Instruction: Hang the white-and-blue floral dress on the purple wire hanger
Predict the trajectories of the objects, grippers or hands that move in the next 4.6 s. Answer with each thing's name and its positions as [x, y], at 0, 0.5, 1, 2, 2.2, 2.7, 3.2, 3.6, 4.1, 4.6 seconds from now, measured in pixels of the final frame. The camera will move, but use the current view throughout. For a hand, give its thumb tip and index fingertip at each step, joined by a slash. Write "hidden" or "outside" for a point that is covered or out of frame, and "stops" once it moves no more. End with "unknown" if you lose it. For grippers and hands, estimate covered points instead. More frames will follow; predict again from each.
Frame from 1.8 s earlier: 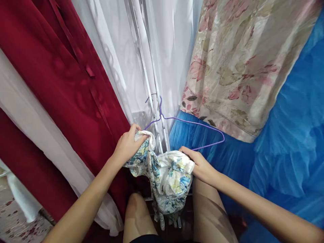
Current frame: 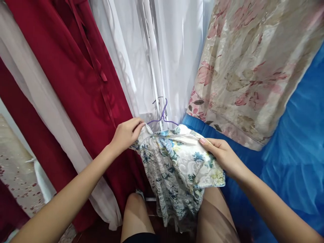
white-and-blue floral dress: [175, 169] [181, 186] [129, 202] [169, 169] [168, 178] [161, 174] [158, 175] [154, 176] [163, 171] [157, 163]
purple wire hanger: [163, 122] [167, 131] [111, 170] [168, 119] [166, 127] [160, 124] [160, 130] stops
left hand: [145, 124]/[147, 126] [154, 131]/[152, 122] [126, 132]/[143, 145] [131, 156]/[139, 153] [139, 167]/[138, 163] [137, 166]/[134, 159] [153, 185]/[149, 176] [148, 186]/[141, 180] [167, 196]/[168, 200] [170, 196]/[171, 205]
right hand: [199, 141]/[199, 151] [212, 172]/[215, 184] [186, 206]/[176, 185] [214, 124]/[213, 133] [218, 134]/[217, 141] [200, 123]/[198, 129] [181, 182]/[177, 187] [168, 183]/[172, 198] [163, 194]/[168, 209] [159, 137]/[162, 144]

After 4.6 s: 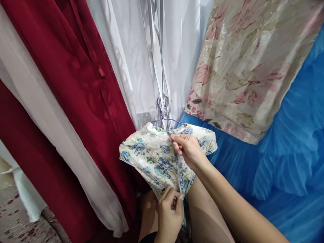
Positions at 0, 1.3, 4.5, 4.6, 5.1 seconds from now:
white-and-blue floral dress: [165, 162] [171, 164] [187, 167] [183, 168] [168, 165]
purple wire hanger: [163, 120] [163, 120] hidden [158, 127] [159, 122]
left hand: [178, 194]/[181, 203] [176, 119]/[181, 123] [173, 176]/[170, 176] [166, 169]/[161, 173] [123, 146]/[125, 146]

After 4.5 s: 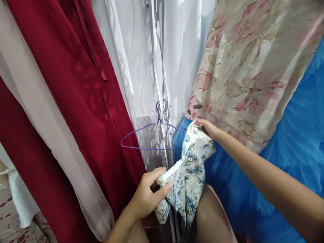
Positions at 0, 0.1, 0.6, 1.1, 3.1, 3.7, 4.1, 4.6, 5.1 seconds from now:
white-and-blue floral dress: [186, 175] [182, 176] [166, 172] [164, 171] [171, 177] [170, 179] [171, 179] [177, 167] [177, 166]
purple wire hanger: hidden [158, 132] [159, 127] [160, 125] [173, 131] stops
left hand: [171, 185]/[168, 185] [164, 177]/[159, 181] [122, 151]/[124, 150] [133, 132]/[132, 135] [162, 201]/[154, 192] [164, 207]/[156, 196] [151, 201]/[138, 195] [186, 213]/[184, 207] [186, 213]/[186, 221]

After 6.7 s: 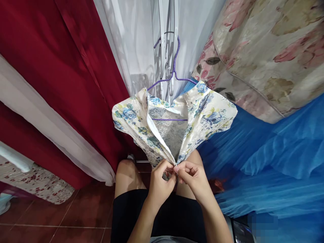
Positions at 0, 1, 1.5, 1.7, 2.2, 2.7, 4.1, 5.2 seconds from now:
white-and-blue floral dress: [172, 130] [167, 133] [172, 129] [173, 129] [179, 126] [194, 135] [217, 206] [174, 171]
left hand: [176, 169]/[174, 175] [183, 178]/[183, 180] [173, 110]/[176, 102] [179, 100]/[179, 105] [117, 114]/[117, 117] [159, 139]/[161, 139] [182, 212]/[177, 184] [130, 147]/[135, 146]
right hand: [174, 167]/[176, 174] [178, 102]/[177, 110] [184, 109]/[184, 118] [180, 106]/[184, 116] [174, 131]/[178, 137] [213, 150]/[213, 152] unknown

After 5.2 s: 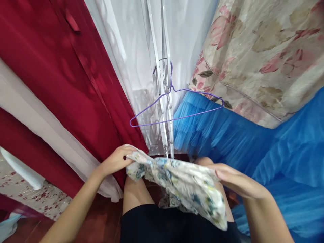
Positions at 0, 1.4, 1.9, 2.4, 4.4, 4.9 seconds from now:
white-and-blue floral dress: [180, 184] [169, 144] [169, 146] [169, 149] hidden [165, 152]
purple wire hanger: [173, 100] [173, 100] [170, 98] [168, 97] hidden [162, 106]
right hand: [213, 173]/[202, 163] [212, 111]/[212, 109] unknown

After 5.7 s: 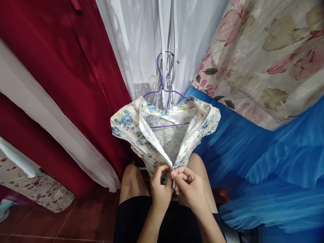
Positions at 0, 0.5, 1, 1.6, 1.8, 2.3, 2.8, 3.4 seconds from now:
white-and-blue floral dress: [165, 138] [165, 131] [169, 128] [167, 135] [169, 134] [163, 130] [175, 162] [186, 195]
left hand: [171, 172]/[171, 170] [172, 173]/[171, 170] [179, 174]/[179, 168] [164, 142]/[162, 133] [170, 120]/[172, 115] unknown
right hand: [172, 172]/[172, 178] [174, 164]/[173, 168] [176, 125]/[175, 129] [175, 120]/[174, 124] [176, 120]/[174, 125] [170, 145]/[172, 150] [199, 171]/[199, 179] [183, 191]/[177, 185]

